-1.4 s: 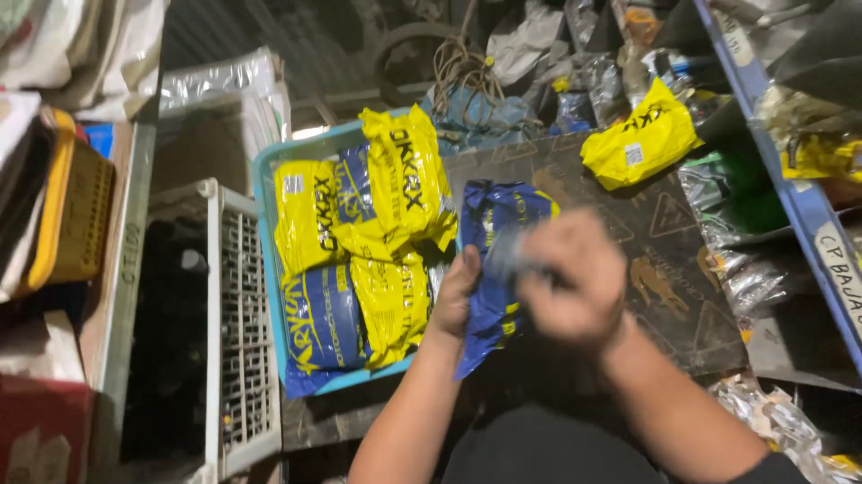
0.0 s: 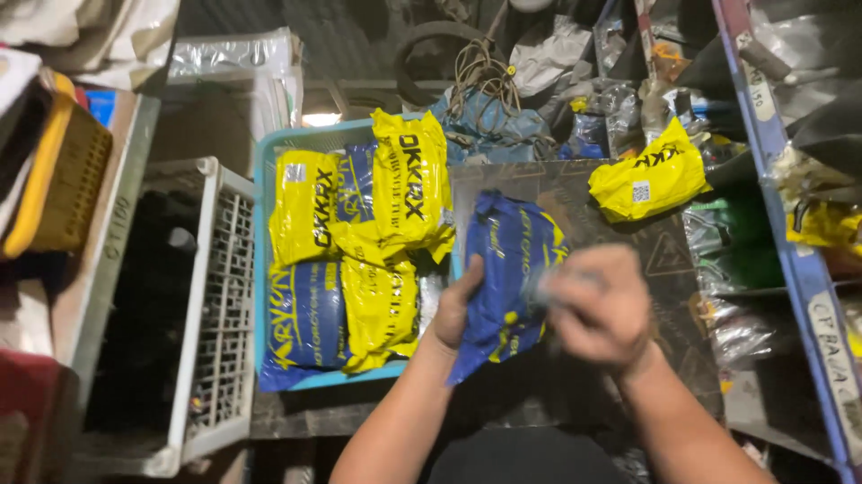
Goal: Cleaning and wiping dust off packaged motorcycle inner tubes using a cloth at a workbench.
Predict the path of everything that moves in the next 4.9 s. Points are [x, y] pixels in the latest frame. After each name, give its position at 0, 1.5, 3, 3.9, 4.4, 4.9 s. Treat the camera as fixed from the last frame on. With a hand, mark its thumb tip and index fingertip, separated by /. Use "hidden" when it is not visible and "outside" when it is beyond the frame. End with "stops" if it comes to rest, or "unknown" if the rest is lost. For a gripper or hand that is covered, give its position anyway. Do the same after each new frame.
blue Kryon inner tube packet: [509, 280] [497, 274] [423, 299] stops
yellow OKKRX inner tube packet: [649, 180] [649, 180] [743, 144] [590, 260] [589, 286] [589, 270]
grey wiping cloth: [550, 289] [554, 283] [699, 185] [621, 289] [613, 280] [611, 258]
left hand: [476, 263]/[508, 258] [453, 257]/[479, 269] [675, 200]/[639, 171] [587, 293]/[555, 274] [574, 325]/[560, 295] [589, 317]/[560, 269]
right hand: [550, 305]/[542, 287] [527, 297]/[555, 273] [686, 195]/[715, 167] [602, 297]/[605, 286] [595, 275]/[606, 269] [611, 286]/[587, 261]

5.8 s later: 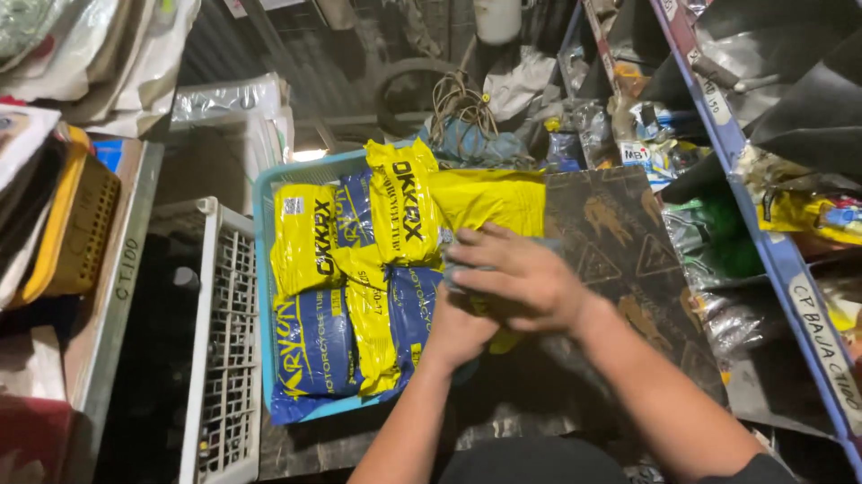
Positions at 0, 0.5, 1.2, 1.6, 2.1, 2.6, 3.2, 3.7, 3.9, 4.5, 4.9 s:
yellow OKKRX inner tube packet: [493, 235] [567, 255] [472, 254] [461, 251] [541, 266] [546, 280] [455, 252] [450, 259] [507, 289] [557, 318] [525, 314]
grey wiping cloth: [461, 258] [642, 190] [522, 313] [488, 296] [591, 228] [570, 213] [445, 334] [454, 343] [534, 238] [582, 230] [547, 222]
left hand: [510, 308]/[504, 268] [562, 320]/[556, 292] [450, 230]/[441, 216] [432, 238]/[440, 211] [550, 274]/[491, 214] [516, 284]/[528, 249] [430, 261]/[455, 235] [416, 267]/[438, 232] [480, 295]/[502, 261] [549, 340]/[562, 269] [524, 331]/[534, 269]
right hand: [493, 305]/[453, 274] [655, 196]/[640, 158] [525, 328]/[515, 306] [486, 323]/[481, 301] [592, 255]/[580, 207] [566, 222]/[566, 175] [482, 345]/[449, 333] [473, 371]/[451, 349] [531, 238]/[526, 220] [586, 236]/[572, 223] [553, 228]/[540, 224]

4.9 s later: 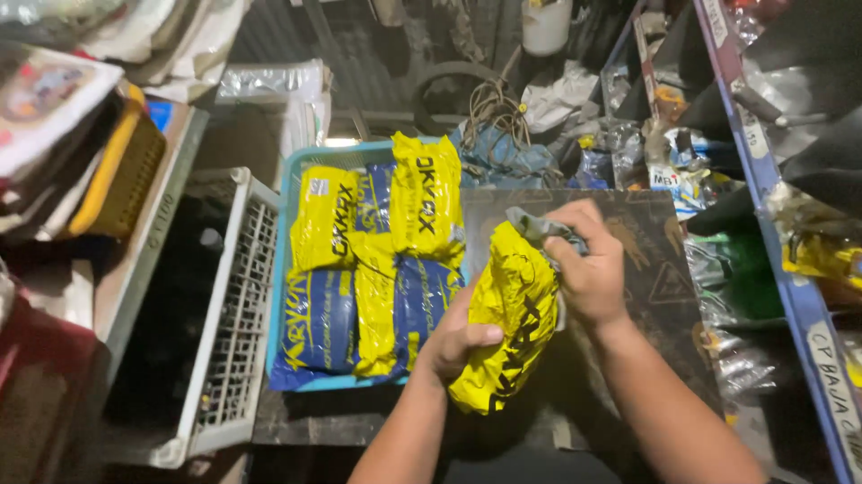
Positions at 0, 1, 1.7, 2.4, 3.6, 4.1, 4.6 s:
yellow OKKRX inner tube packet: [509, 317] [507, 240] [528, 233] [490, 209] [503, 285] [504, 280] [569, 297]
grey wiping cloth: [544, 230] [579, 254] [535, 276] [484, 263] [539, 328] [536, 320] [623, 276]
left hand: [504, 333]/[525, 274] [458, 230]/[485, 217] [522, 242]/[506, 222] [481, 227]/[469, 213] [474, 281]/[476, 250] [471, 281]/[489, 257] [549, 291]/[566, 274]
right hand: [550, 236]/[537, 230] [561, 257]/[587, 246] [538, 305]/[523, 282] [473, 287]/[479, 270] [527, 341]/[523, 323] [529, 321]/[530, 307] [620, 262]/[633, 250]

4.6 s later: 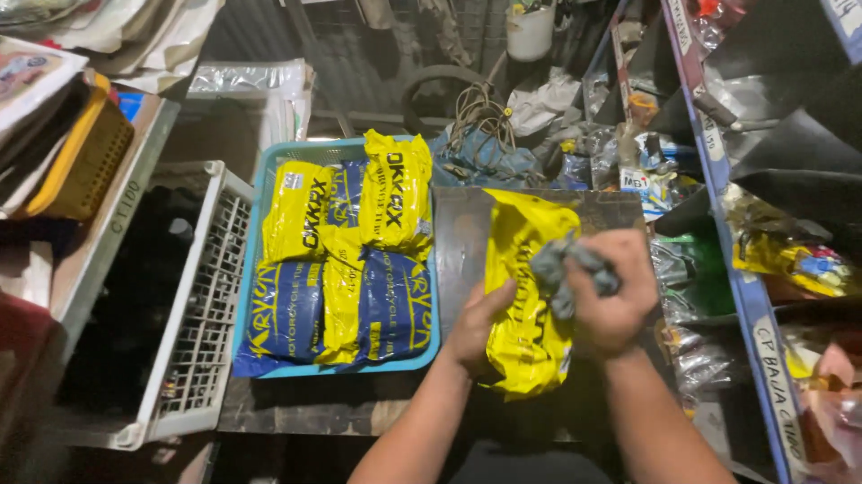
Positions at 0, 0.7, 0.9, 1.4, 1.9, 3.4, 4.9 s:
yellow OKKRX inner tube packet: [528, 293] [469, 252] [468, 273] [456, 274] [485, 276] [513, 285] [510, 274]
grey wiping cloth: [568, 270] [457, 307] [486, 216] [469, 222] [493, 265] [545, 241] [537, 251]
left hand: [508, 287]/[527, 271] [438, 255]/[458, 241] [447, 268]/[462, 252] [429, 256]/[458, 254] [463, 268]/[479, 270] [504, 285]/[522, 271] [497, 265]/[516, 259]
right hand: [565, 257]/[578, 246] [478, 322]/[456, 293] [492, 215]/[485, 188] [479, 214]/[472, 195] [507, 275]/[479, 250] [542, 240]/[541, 226] [530, 248]/[534, 243]

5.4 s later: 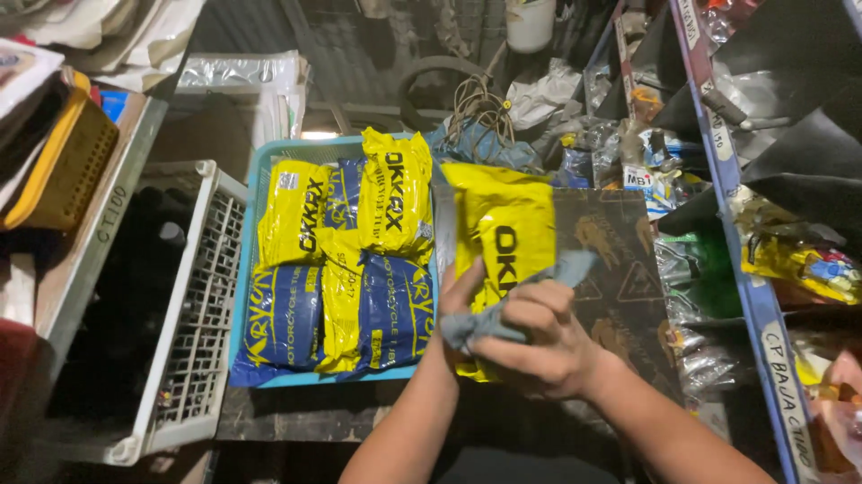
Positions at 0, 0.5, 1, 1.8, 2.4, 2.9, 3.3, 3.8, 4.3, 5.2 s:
yellow OKKRX inner tube packet: [501, 258] [426, 273] [486, 288] [489, 269] [444, 305] [487, 297] [499, 294] [459, 267] [468, 268] [486, 297]
grey wiping cloth: [501, 313] [468, 275] [481, 286] [482, 342] [473, 286] [524, 308] [536, 307] [449, 306] [488, 338] [534, 263]
left hand: [488, 259]/[488, 246] [402, 270]/[421, 256] [466, 284]/[485, 281] [471, 272]/[479, 253] [436, 296]/[455, 287] [468, 289]/[489, 272] [484, 288]/[498, 271] [449, 283]/[463, 273] [446, 264]/[470, 249] [476, 290]/[493, 285]
right hand: [491, 366]/[473, 343] [468, 293]/[470, 266] [487, 300]/[490, 279] [495, 359]/[486, 344] [466, 290]/[502, 291] [531, 320]/[532, 267] [544, 304]/[530, 260] [458, 317]/[463, 284] [491, 365]/[477, 336] [536, 264]/[528, 236]

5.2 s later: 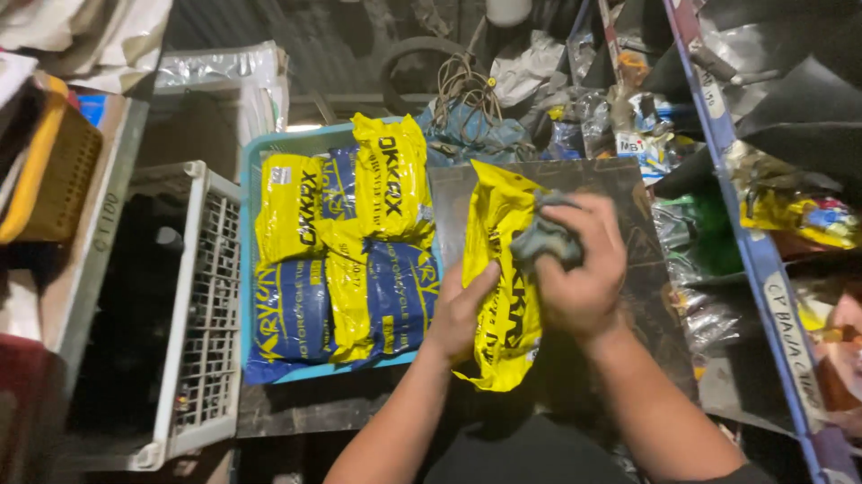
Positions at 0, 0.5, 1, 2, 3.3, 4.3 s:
yellow OKKRX inner tube packet: [501, 277] [445, 263] [546, 288] [438, 268] [477, 261] [507, 273]
grey wiping cloth: [548, 237] [456, 333] [586, 267] [470, 360] [543, 317] [580, 326]
left hand: [490, 270]/[507, 264] [424, 254]/[452, 247] [533, 277]/[553, 276] [450, 323]/[444, 260] [447, 253]/[463, 235] [486, 259]/[495, 235]
right hand: [549, 238]/[540, 209] [477, 367]/[454, 331] [578, 277]/[576, 251] [465, 362]/[465, 352] [523, 311]/[531, 291] [550, 330]/[565, 304]

